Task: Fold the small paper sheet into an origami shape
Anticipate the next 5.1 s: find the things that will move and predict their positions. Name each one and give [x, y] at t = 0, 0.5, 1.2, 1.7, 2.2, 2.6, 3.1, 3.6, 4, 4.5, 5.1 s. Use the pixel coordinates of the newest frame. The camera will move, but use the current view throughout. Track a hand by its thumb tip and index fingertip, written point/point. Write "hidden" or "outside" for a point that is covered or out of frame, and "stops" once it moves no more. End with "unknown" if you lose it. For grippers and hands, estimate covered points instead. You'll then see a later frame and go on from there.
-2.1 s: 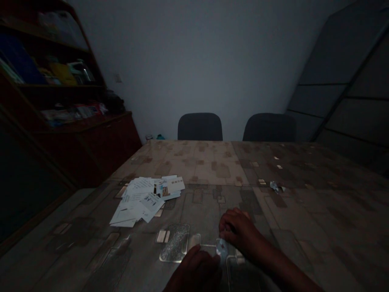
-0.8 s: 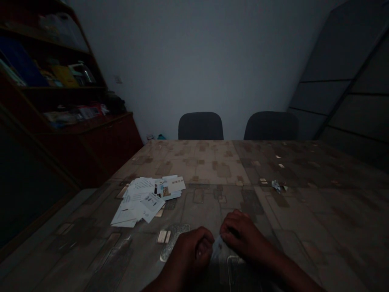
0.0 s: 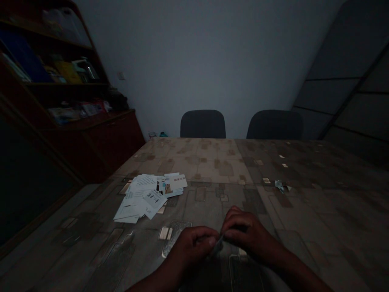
small folded paper sheet: [218, 244] [216, 235] [218, 235] [218, 240] [217, 228] [218, 228] [218, 229] [217, 231] [217, 230] [216, 240] [218, 247]
left hand: [216, 239]/[221, 245] [214, 236]/[216, 237] [214, 237]/[212, 236] [212, 250]/[215, 242] [213, 242]/[211, 234] [215, 241]/[211, 234] [214, 236]/[213, 233] [208, 229]/[212, 234] [212, 235]/[214, 235] [217, 239]/[208, 247] [216, 240]/[209, 253]
right hand: [223, 233]/[223, 239] [223, 225]/[218, 220] [220, 226]/[224, 231] [218, 228]/[222, 231] [217, 237]/[214, 221] [218, 237]/[213, 220] [218, 237]/[213, 220] [217, 240]/[212, 218] [217, 238]/[214, 229] [218, 232]/[221, 236] [221, 235]/[223, 241]

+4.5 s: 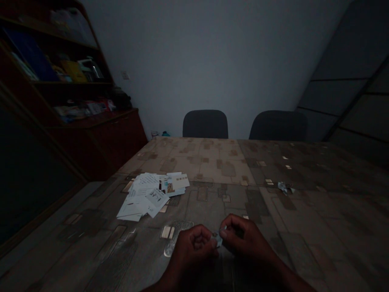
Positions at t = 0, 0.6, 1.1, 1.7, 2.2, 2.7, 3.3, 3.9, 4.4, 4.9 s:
small folded paper sheet: [218, 240] [221, 248] [224, 249] [224, 248] [224, 245] [224, 244] [223, 242] [222, 247] stops
left hand: [220, 239]/[210, 247] [218, 241]/[211, 253] [215, 257]/[214, 258] [219, 265]/[222, 266] [219, 268]/[222, 265] [219, 267]/[223, 265] [218, 265]/[220, 265] [213, 261]/[219, 268] [213, 262]/[215, 268] [214, 265]/[216, 267]
right hand: [221, 232]/[223, 237] [223, 236]/[225, 242] [224, 241]/[223, 239] [225, 243]/[223, 235] [225, 246]/[223, 234] [229, 241]/[223, 233] [230, 250]/[223, 234] [227, 240]/[219, 234] [229, 245]/[220, 237] [230, 252]/[223, 239]

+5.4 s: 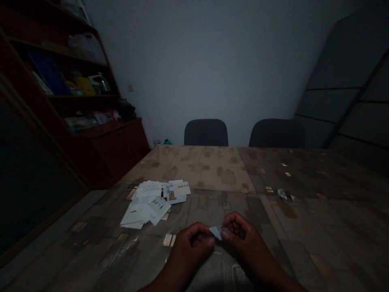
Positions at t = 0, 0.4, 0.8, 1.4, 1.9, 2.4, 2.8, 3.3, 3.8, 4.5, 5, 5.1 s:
small folded paper sheet: [216, 232] [215, 235] [216, 230] [217, 239] [216, 241] [217, 240] [216, 236] [217, 230] [218, 232] [220, 231] [220, 236] [220, 238]
left hand: [213, 240]/[212, 239] [213, 230]/[210, 240] [208, 223]/[209, 224] [213, 227]/[211, 228] [213, 226]/[213, 229] [214, 228]/[211, 229] [210, 227]/[209, 227] [210, 229]/[209, 222] [210, 231]/[210, 224] [211, 231]/[209, 230] [213, 239]/[213, 233] [215, 239]/[215, 237]
right hand: [222, 231]/[226, 231] [218, 236]/[225, 244] [218, 232]/[224, 238] [222, 234]/[222, 232] [224, 246]/[218, 239] [223, 240]/[220, 233] [223, 249]/[217, 230] [222, 239]/[220, 229] [223, 249]/[220, 227] [224, 243]/[220, 229] [224, 237]/[223, 238] [224, 237]/[224, 242]

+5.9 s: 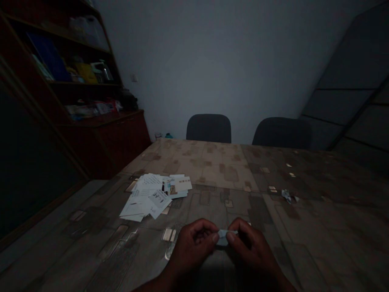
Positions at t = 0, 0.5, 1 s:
left hand: [223, 236]/[216, 239] [218, 227]/[213, 239] [222, 235]/[216, 231]
right hand: [226, 232]/[230, 243] [232, 224]/[226, 220] [228, 228]/[224, 228]

